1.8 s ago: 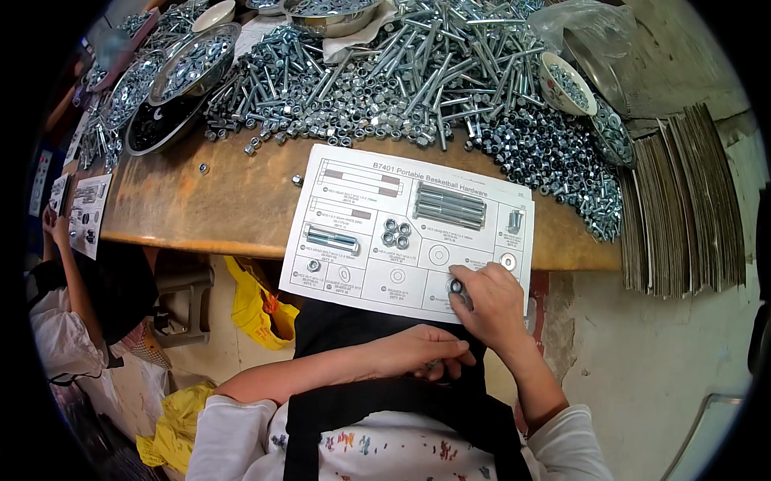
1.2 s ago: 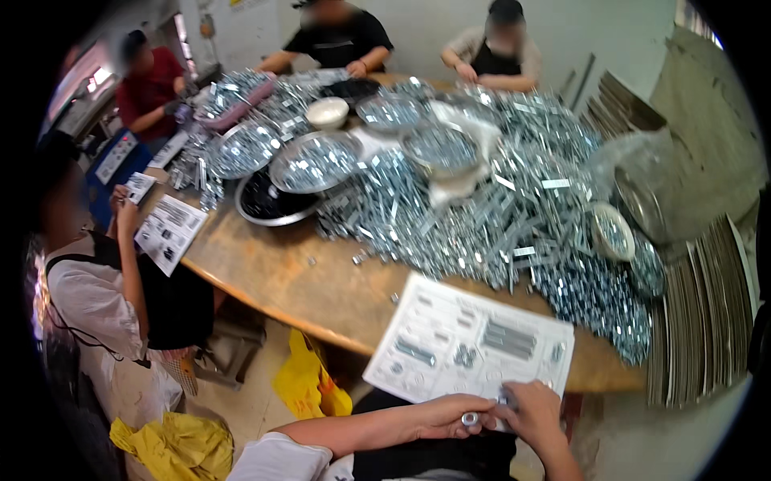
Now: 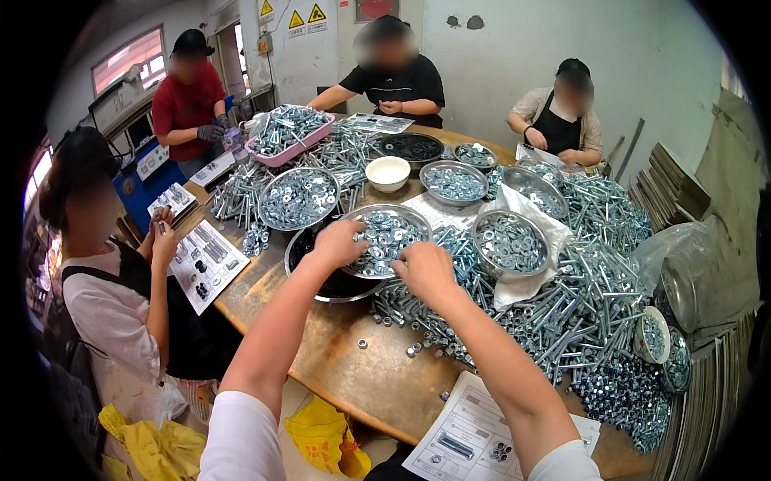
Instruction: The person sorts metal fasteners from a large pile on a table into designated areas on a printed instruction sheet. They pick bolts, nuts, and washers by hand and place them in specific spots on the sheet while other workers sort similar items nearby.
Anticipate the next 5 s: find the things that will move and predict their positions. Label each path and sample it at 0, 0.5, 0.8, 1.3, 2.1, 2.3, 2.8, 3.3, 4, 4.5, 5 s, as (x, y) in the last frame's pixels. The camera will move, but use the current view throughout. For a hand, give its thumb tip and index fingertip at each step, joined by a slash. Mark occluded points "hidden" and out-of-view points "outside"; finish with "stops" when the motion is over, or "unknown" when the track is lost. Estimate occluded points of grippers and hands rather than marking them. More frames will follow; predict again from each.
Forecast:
thin metal rod: hidden hidden hidden (468, 310) (500, 397) (499, 409) (486, 412) (475, 389) (439, 333) (412, 290) hidden
small bunch of silver washers: hidden hidden hidden (447, 297) (510, 405) (510, 417) (496, 417) (482, 393) (449, 338) (424, 295) hidden
left hand: (364, 247)/(363, 232) (364, 238)/(364, 231) (376, 223)/(381, 220) (443, 294)/(447, 287) (501, 405)/(506, 389) (510, 428)/(513, 402) (494, 427)/(497, 405) (452, 382)/(462, 376) (372, 245)/(371, 235) (362, 243)/(367, 235) (360, 320)/(364, 313)
right hand: (397, 265)/(406, 263) (436, 263)/(437, 263) (438, 264)/(441, 266) (484, 324)/(488, 322) (523, 410)/(524, 408) (522, 422)/(525, 420) (516, 425)/(518, 423) (498, 398)/(496, 402) (485, 364)/(481, 368) (437, 298)/(438, 302) (416, 256)/(423, 248)

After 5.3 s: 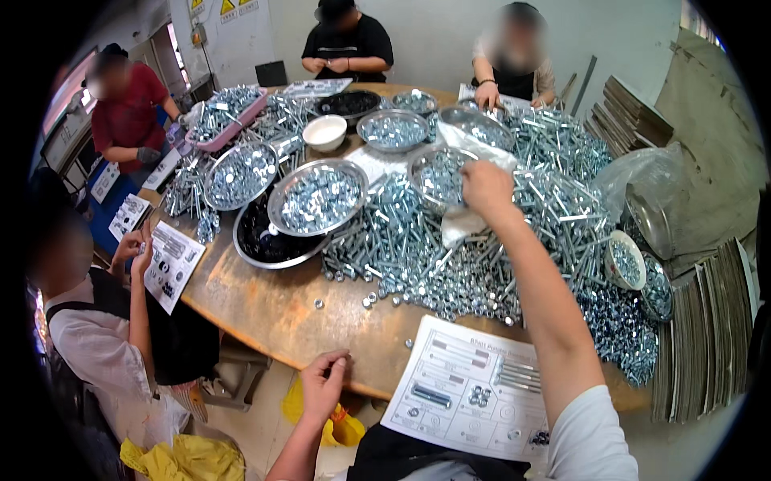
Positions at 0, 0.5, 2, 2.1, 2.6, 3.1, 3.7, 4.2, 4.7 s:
small stack of silver washers: hidden hidden (383, 320) (383, 321) (380, 317) (352, 319) (317, 367) (379, 369) hidden
left hand: (339, 361)/(344, 354) (349, 379)/(354, 373) (374, 291)/(387, 295) (371, 296)/(380, 298) (371, 303)/(385, 296) (345, 314)/(357, 301) (309, 356)/(323, 338) (375, 350)/(388, 331) (432, 175)/(449, 142)
right hand: (466, 178)/(463, 177) (453, 192)/(456, 178) (392, 327)/(379, 296) (389, 336)/(376, 301) (382, 328)/(368, 304) (350, 333)/(338, 311) (313, 382)/(293, 349) (377, 383)/(366, 339) (550, 410)/(561, 390)

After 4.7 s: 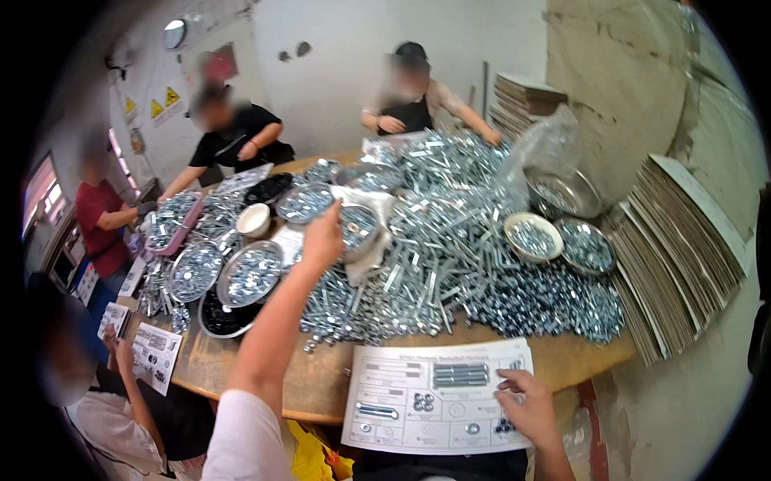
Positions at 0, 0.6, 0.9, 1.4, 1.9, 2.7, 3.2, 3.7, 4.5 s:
thin metal rod: hidden hidden hidden hidden hidden hidden hidden (284, 279) (363, 370)
left hand: (334, 235)/(339, 205) (359, 301)/(366, 290) (328, 392)/(330, 383) (346, 421)/(342, 406) (352, 428)/(350, 412) (318, 398)/(324, 390) (280, 293)/(276, 289) (262, 280)/(265, 271) (326, 358)/(343, 339)
right hand: (497, 397)/(500, 377) (545, 408)/(548, 393) (479, 436)/(475, 414) (491, 430)/(489, 408) (536, 388)/(543, 366) (286, 278)/(289, 271) (286, 278)/(287, 275) (295, 279)/(301, 280) (379, 372)/(378, 369)

